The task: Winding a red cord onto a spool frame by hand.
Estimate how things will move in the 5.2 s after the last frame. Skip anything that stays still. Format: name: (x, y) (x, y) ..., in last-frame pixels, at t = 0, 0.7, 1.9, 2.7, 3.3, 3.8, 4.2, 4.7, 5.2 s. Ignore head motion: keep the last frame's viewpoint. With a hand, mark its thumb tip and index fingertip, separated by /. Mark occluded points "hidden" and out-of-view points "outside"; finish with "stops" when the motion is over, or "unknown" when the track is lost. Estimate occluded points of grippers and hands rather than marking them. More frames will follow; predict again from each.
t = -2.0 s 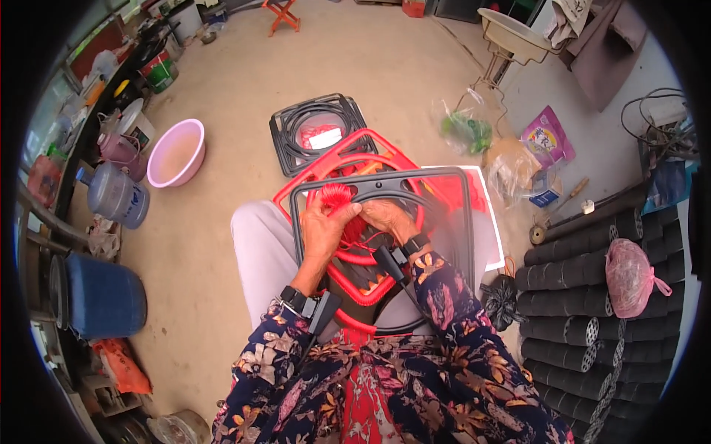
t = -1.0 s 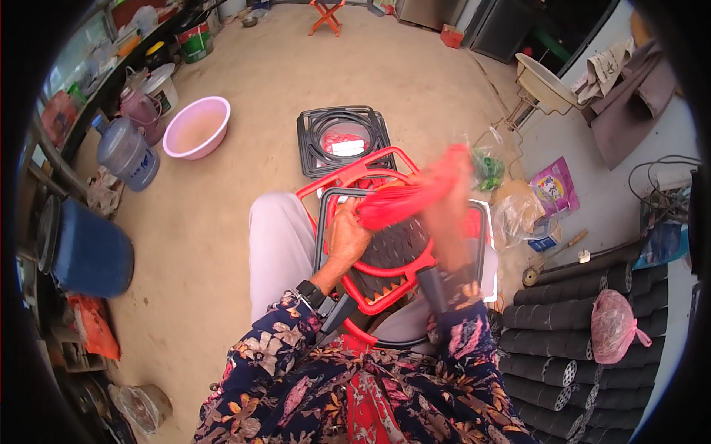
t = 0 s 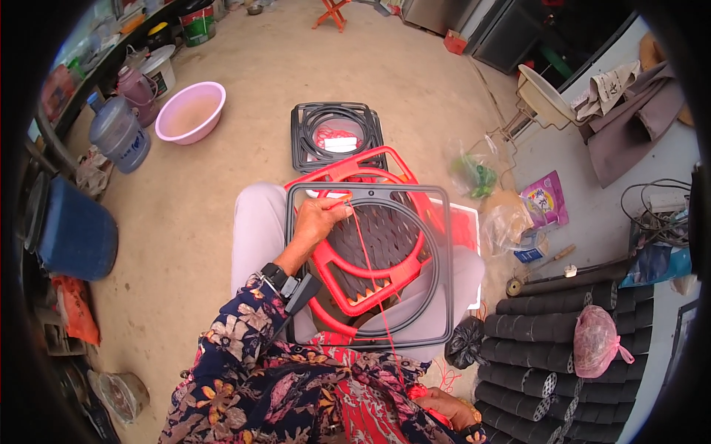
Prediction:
black square frame with inner ring: (370, 264) (381, 267) (385, 263) (377, 258) (370, 262) (367, 262) (372, 264) (362, 256) (369, 259)
bundle of red cord: (428, 404) (434, 411) (411, 290) (365, 247) (346, 222) (334, 209) (333, 197) (469, 256) (416, 394)
left hand: (349, 210)/(346, 202) (374, 197)/(376, 200) (374, 212)/(372, 211) (365, 213)/(353, 208) (358, 215)/(313, 188) (352, 212)/(340, 199) (355, 206)/(333, 196) (351, 209)/(325, 185) (343, 203)/(336, 197)
right hand: (413, 401)/(413, 406) (415, 425)/(405, 418) (417, 261)/(407, 248) (365, 223)/(372, 206) (353, 200)/(350, 191) (347, 215)/(346, 203) (338, 200)/(343, 180) (502, 226)/(482, 242) (403, 392)/(403, 398)

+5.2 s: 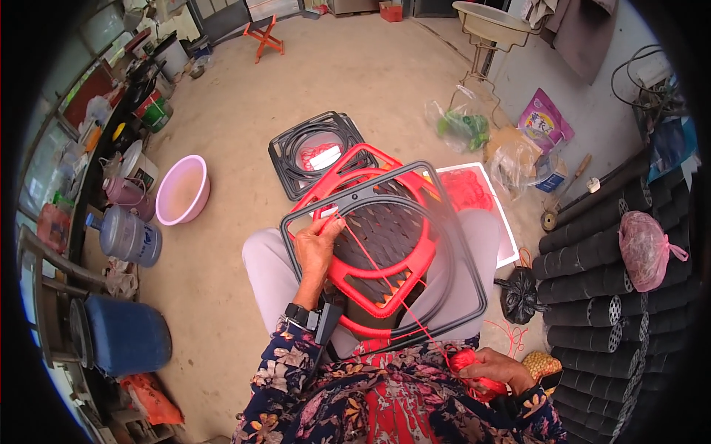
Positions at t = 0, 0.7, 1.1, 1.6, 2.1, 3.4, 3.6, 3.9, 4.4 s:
black square frame with inner ring: (387, 261) (399, 264) (400, 266) (391, 261) (383, 260) (388, 257) (387, 257) (389, 259) (379, 263)
bundle of red cord: (475, 372) (486, 372) (488, 371) (435, 278) (364, 236) (336, 226) (335, 223) (336, 217) (392, 190)
left hand: (341, 220)/(333, 217) (356, 203)/(361, 210) (363, 210)/(364, 215) (356, 216)/(351, 208) (355, 221)/(333, 227) (356, 222)/(338, 208) (353, 222)/(339, 212) (352, 220)/(339, 212) (355, 221)/(327, 208)
right hand: (462, 374)/(464, 380) (473, 377)/(471, 380) (476, 380)/(476, 381) (407, 254)/(410, 251) (352, 208)/(356, 183) (345, 213)/(340, 207) (353, 224)/(355, 216) (346, 217)/(345, 195) (428, 126)/(414, 151)

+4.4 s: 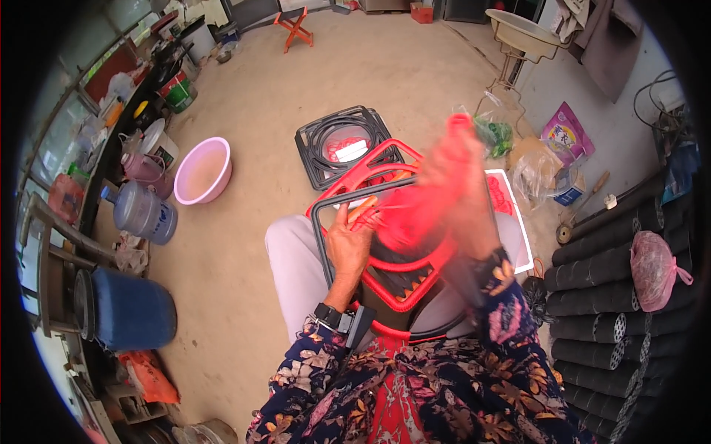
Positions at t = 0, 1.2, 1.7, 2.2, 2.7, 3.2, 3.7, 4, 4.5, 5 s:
black square frame with inner ring: (402, 261) (421, 260) (417, 260) (406, 260) (411, 260) stops
bundle of red cord: (428, 189) (482, 373) (462, 294) (399, 240) (392, 230) (375, 223) (367, 216) (370, 221) (373, 211) (413, 193)
left hand: (383, 216)/(355, 202) (392, 203)/(392, 202) (397, 210)/(390, 203) (387, 214)/(372, 210) (383, 215)/(358, 214) (389, 215)/(345, 205) (388, 215)/(357, 203) (389, 217)/(375, 214) (385, 213)/(369, 206) (389, 215)/(361, 202)
right hand: (467, 130)/(452, 153) (465, 379)/(470, 381) (451, 263)/(444, 267) (382, 218)/(386, 202) (387, 208)/(385, 205) (376, 208)/(373, 202) (369, 208)/(359, 196) (380, 214)/(376, 207) (372, 211)/(373, 188) (445, 153)/(424, 163)

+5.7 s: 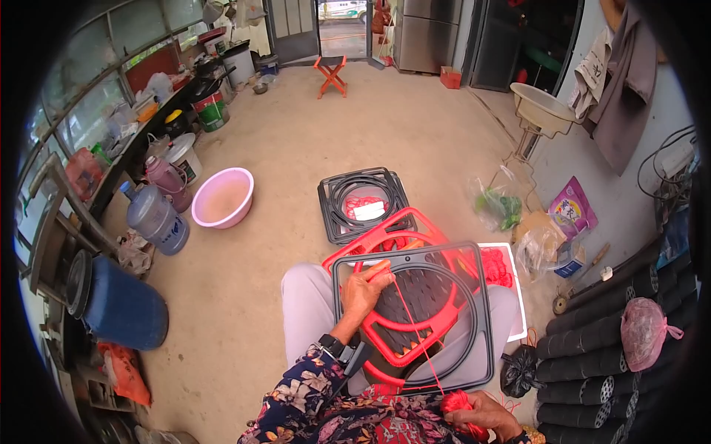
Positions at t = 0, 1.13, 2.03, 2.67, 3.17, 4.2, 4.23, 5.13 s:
bundle of red cord: (463, 413) (468, 411) (404, 310) (391, 285) (384, 278) (391, 248) (397, 246) (455, 365)
left hand: (392, 278)/(385, 264) (405, 271)/(406, 276) (396, 276)/(383, 265) (396, 278)/(362, 264) (399, 281)/(368, 269) (403, 278)/(371, 265) (404, 278)/(371, 264) (398, 278)/(388, 263)
right hand: (447, 416)/(449, 418) (461, 417)/(450, 410) (389, 278)/(398, 266) (393, 271)/(394, 264) (389, 266)/(381, 263) (393, 246)/(393, 233) (401, 239)/(400, 228) (437, 362)/(431, 352)

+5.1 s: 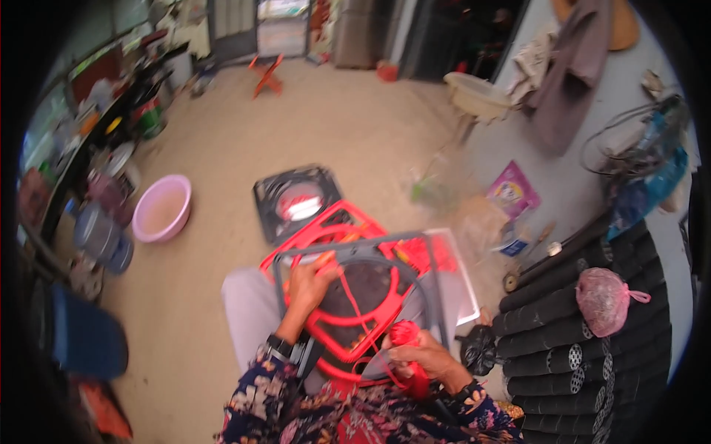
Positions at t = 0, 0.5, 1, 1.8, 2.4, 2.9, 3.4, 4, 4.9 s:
bundle of red cord: (409, 353) (426, 390) (420, 388) (349, 300) (348, 293) (329, 281) (318, 272) (322, 269) (325, 242)
left hand: (338, 273)/(327, 259) (341, 271)/(334, 257) (331, 261)/(335, 268) (330, 273)/(321, 267) (337, 272)/(309, 263) (341, 272)/(303, 264) (341, 274)/(303, 265) (340, 274)/(324, 265) (338, 272)/(309, 262)
right hand: (390, 352)/(383, 343) (412, 405)/(408, 394) (404, 405)/(405, 397) (339, 287)/(348, 264) (348, 273)/(346, 257) (333, 264)/(329, 257) (327, 267)/(325, 256) (336, 262)/(332, 256) (336, 223)/(325, 221)

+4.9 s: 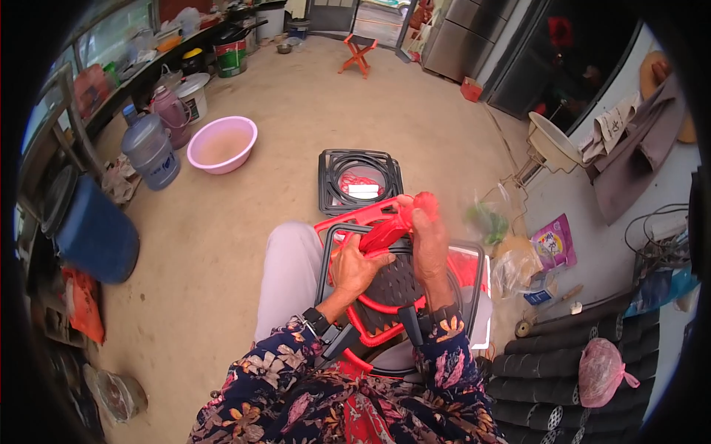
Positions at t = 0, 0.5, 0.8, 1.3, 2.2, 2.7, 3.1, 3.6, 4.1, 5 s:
bundle of red cord: (398, 225) (491, 305) (426, 372) (419, 376) (424, 373) (473, 354) (489, 335) (490, 306) (477, 288) (479, 291)
left hand: (393, 258)/(368, 240) (394, 259)/(381, 239) (393, 257)/(385, 244) (391, 248)/(392, 248) (394, 257)/(389, 254) (392, 232)/(393, 250) (397, 237)/(394, 255) (401, 245)/(396, 260) (395, 243)/(389, 255) (349, 237)/(358, 242)
right hand: (416, 211)/(404, 206) (522, 269)/(499, 259) (410, 376)/(405, 370) (398, 374)/(401, 369) (404, 372)/(408, 369) (474, 340)/(475, 344) (498, 302)/(497, 310) (502, 269)/(500, 278) (484, 252)/(485, 253) (492, 258)/(492, 260)

